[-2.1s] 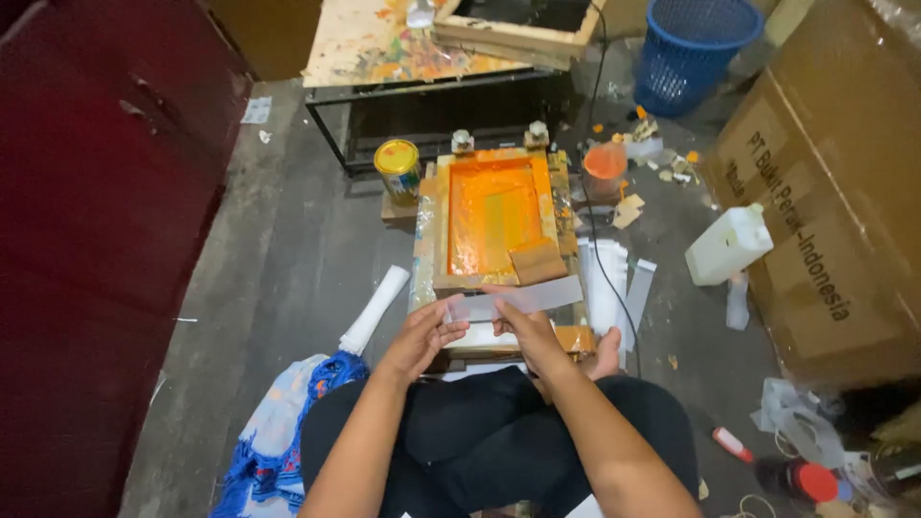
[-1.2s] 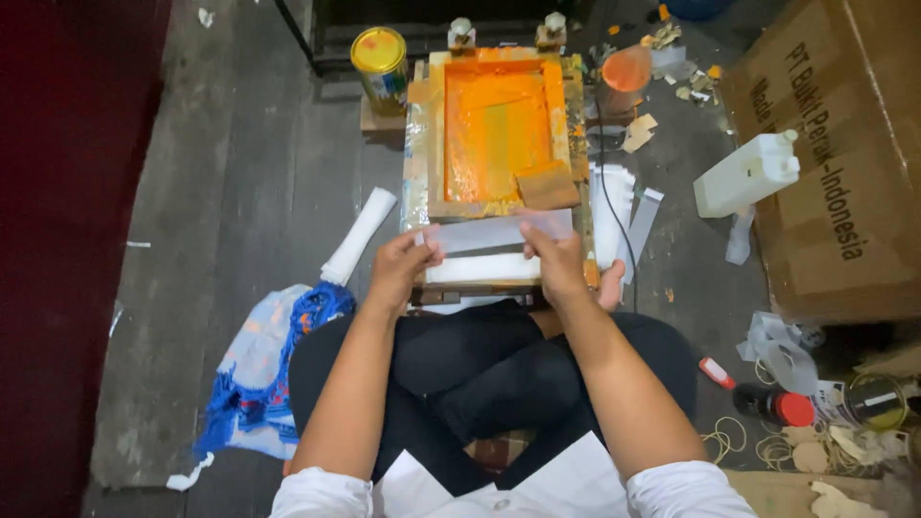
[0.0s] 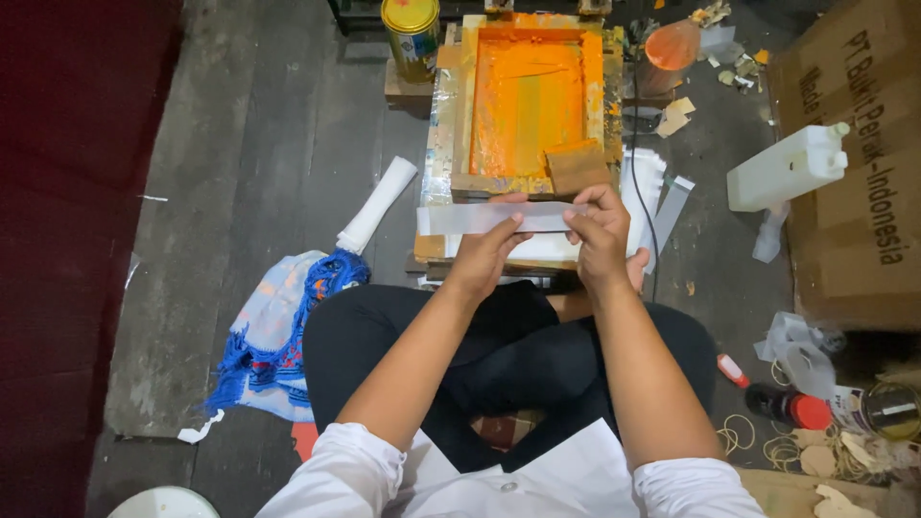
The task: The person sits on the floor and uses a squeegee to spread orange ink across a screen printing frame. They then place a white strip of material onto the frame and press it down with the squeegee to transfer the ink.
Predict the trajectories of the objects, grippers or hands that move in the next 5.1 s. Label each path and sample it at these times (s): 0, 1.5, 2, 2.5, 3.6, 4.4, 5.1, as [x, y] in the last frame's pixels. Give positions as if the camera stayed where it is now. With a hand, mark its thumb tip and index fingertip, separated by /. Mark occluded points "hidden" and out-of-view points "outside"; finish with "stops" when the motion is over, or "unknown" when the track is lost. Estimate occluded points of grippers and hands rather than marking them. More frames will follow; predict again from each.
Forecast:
translucent white strip: [501, 217] [429, 213] [373, 186] [375, 188] hidden hidden hidden
left hand: [520, 214]/[521, 194] [376, 221]/[376, 209] [345, 222]/[355, 214] [358, 223]/[352, 225] [457, 218]/[435, 175] [492, 250]/[481, 215] [491, 255]/[484, 227]
right hand: [568, 212]/[579, 203] [489, 215]/[487, 197] [401, 148]/[393, 146] [404, 172]/[408, 161] [536, 222]/[533, 193] [560, 254]/[556, 224] [559, 254]/[555, 226]

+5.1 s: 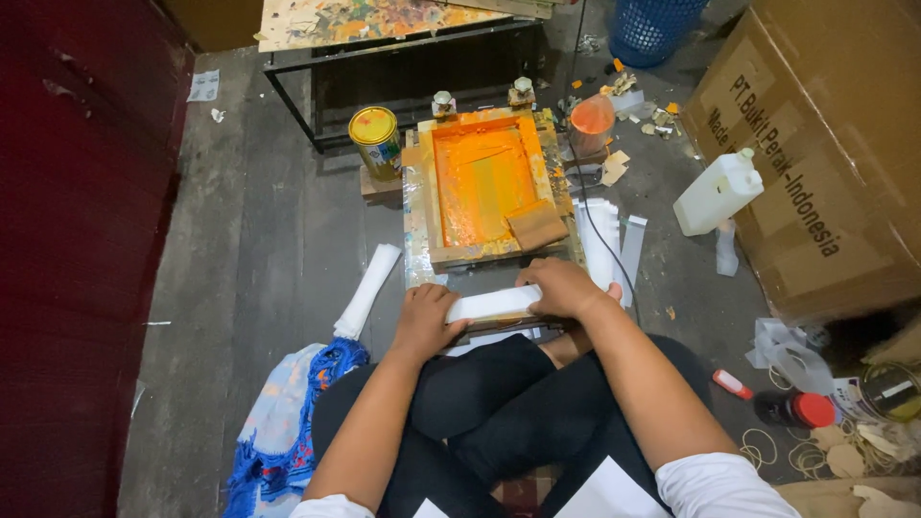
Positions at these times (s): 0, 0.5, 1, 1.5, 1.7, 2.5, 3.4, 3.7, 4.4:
translucent white strip: hidden [493, 303] [494, 302] [487, 267] [479, 262] [473, 253] [502, 272] [486, 267] [439, 262]
left hand: [469, 321]/[458, 296] [469, 321]/[458, 295] [469, 320]/[458, 295] [452, 292]/[432, 258] [426, 269]/[432, 269] [408, 264]/[416, 277] [447, 282]/[455, 286] [431, 273]/[438, 277] [387, 259]/[391, 266]
right hand: [531, 310]/[523, 285] [532, 308]/[523, 285] [529, 309]/[525, 286] [532, 266]/[530, 249] [515, 263]/[516, 248] [513, 247]/[504, 247] [475, 274]/[467, 266] [490, 267]/[486, 275] [494, 252]/[486, 247]

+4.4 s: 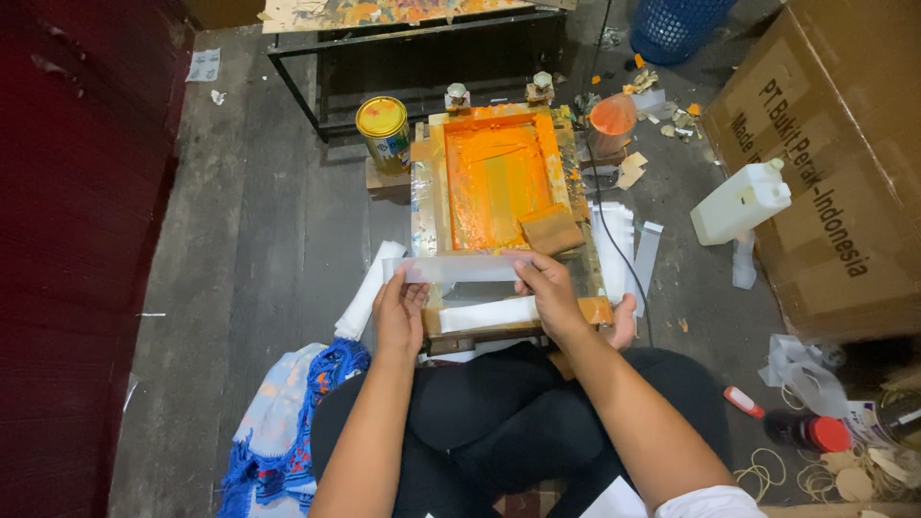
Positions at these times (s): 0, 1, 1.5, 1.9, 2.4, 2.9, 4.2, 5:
translucent white strip: [456, 269] [435, 296] [431, 298] [447, 291] [472, 274] [484, 267] [490, 260] [499, 256]
left hand: [401, 265]/[406, 272] [472, 296]/[476, 273] [480, 303]/[483, 284] [467, 293]/[469, 274] [450, 284]/[451, 264] [443, 277]/[439, 262] [429, 286]/[428, 263] [439, 282]/[434, 261]
right hand: [515, 260]/[507, 254] [491, 297]/[492, 287] [490, 299]/[496, 293] [504, 280]/[510, 275] [534, 258]/[540, 253] [547, 249]/[550, 242] [568, 248]/[557, 244] [550, 245]/[550, 226]

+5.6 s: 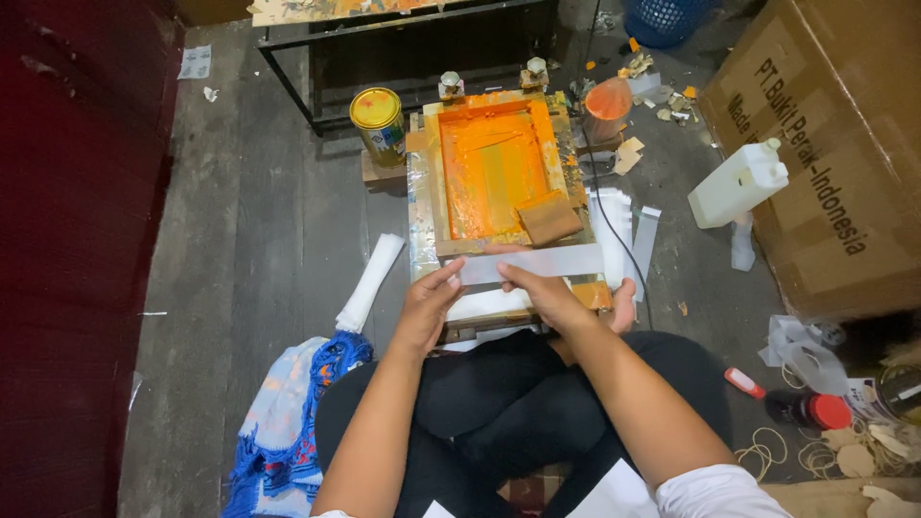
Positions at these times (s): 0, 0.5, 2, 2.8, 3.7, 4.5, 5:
translucent white strip: [527, 263] [537, 269] [472, 257] [447, 283] [475, 271] [509, 244] [499, 250]
left hand: [461, 281]/[458, 258] [471, 288]/[468, 265] [421, 264]/[405, 266] [463, 278]/[464, 256] [455, 269]/[457, 258] [466, 281]/[460, 263] [498, 310]/[496, 290]
right hand: [497, 268]/[496, 257] [491, 272]/[481, 257] [527, 242]/[517, 233] [497, 276]/[493, 261] [522, 255]/[523, 252] [538, 233]/[547, 220] [513, 223]/[512, 200]

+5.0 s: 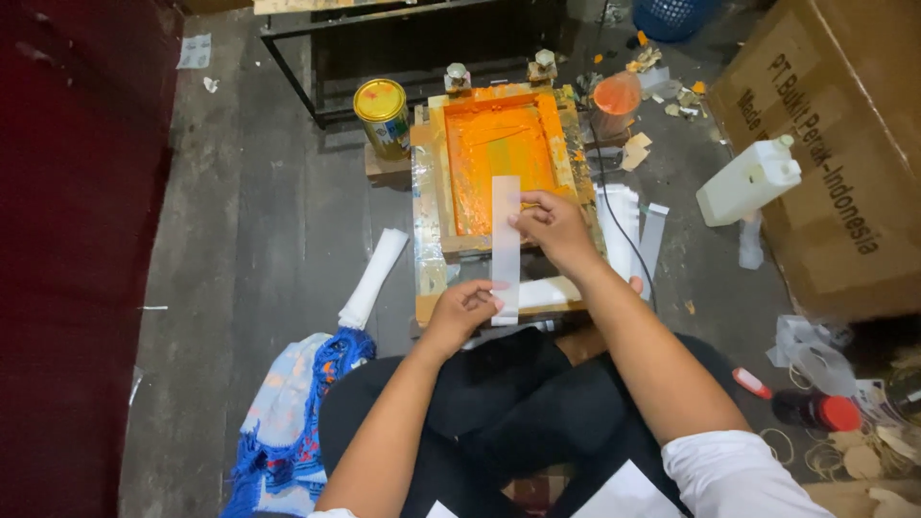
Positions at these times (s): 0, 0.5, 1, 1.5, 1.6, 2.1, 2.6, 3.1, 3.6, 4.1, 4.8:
translucent white strip: [505, 249] [499, 267] [509, 286] [528, 247] [519, 240] [504, 220] [505, 226] [505, 226] hidden hidden hidden
wooden squeegee: [563, 200] [563, 200] [568, 202] [602, 130] [604, 125] [582, 126] [578, 126] [558, 188] [523, 209] [484, 146] [469, 202]
wooden screen printing frame with orange ink: [504, 170] [498, 167] [506, 160] [505, 134] [504, 132] [503, 135] [503, 136] [499, 161] stops
left hand: [501, 309]/[499, 289] [497, 310]/[493, 290] [491, 326]/[489, 305] [491, 300]/[493, 283] [481, 296]/[485, 277] [492, 268]/[485, 254] [516, 287]/[507, 259] [486, 277]/[482, 256] [477, 268]/[458, 239] [478, 258]/[458, 228] [477, 269]/[457, 236]
right hand: [516, 221]/[516, 199] [533, 253]/[524, 197] [540, 235]/[544, 196] [539, 192]/[573, 146] [537, 193]/[573, 146] [535, 196]/[571, 151] [534, 198]/[569, 152] [538, 241]/[538, 192] [534, 229]/[527, 213] [510, 187]/[496, 161] [524, 220]/[513, 214]

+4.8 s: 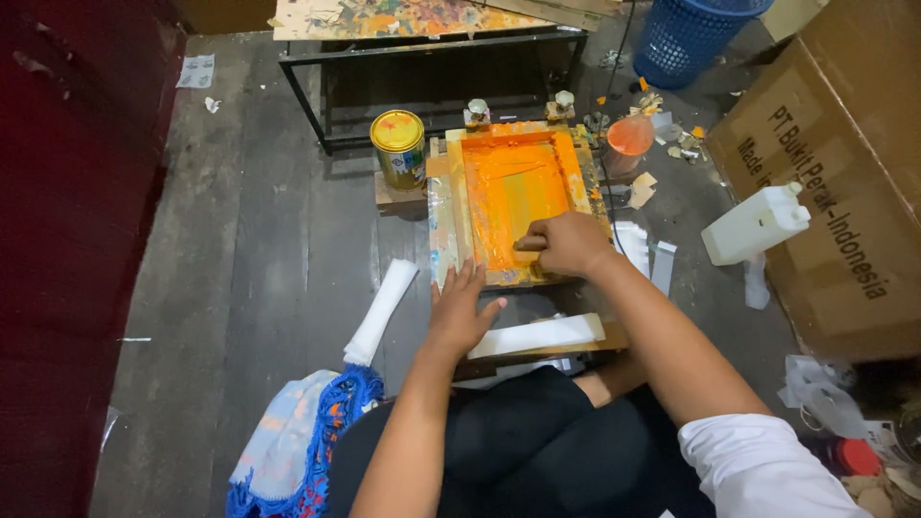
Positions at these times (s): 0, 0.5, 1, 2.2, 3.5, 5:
wooden squeegee: [547, 243] [531, 207] [541, 261] [541, 244] [537, 243] [542, 265]
right hand: [552, 254]/[539, 248] [534, 215]/[522, 209] [544, 277]/[524, 251] [542, 264]/[526, 237] [539, 264]/[520, 232] [545, 280]/[525, 255]

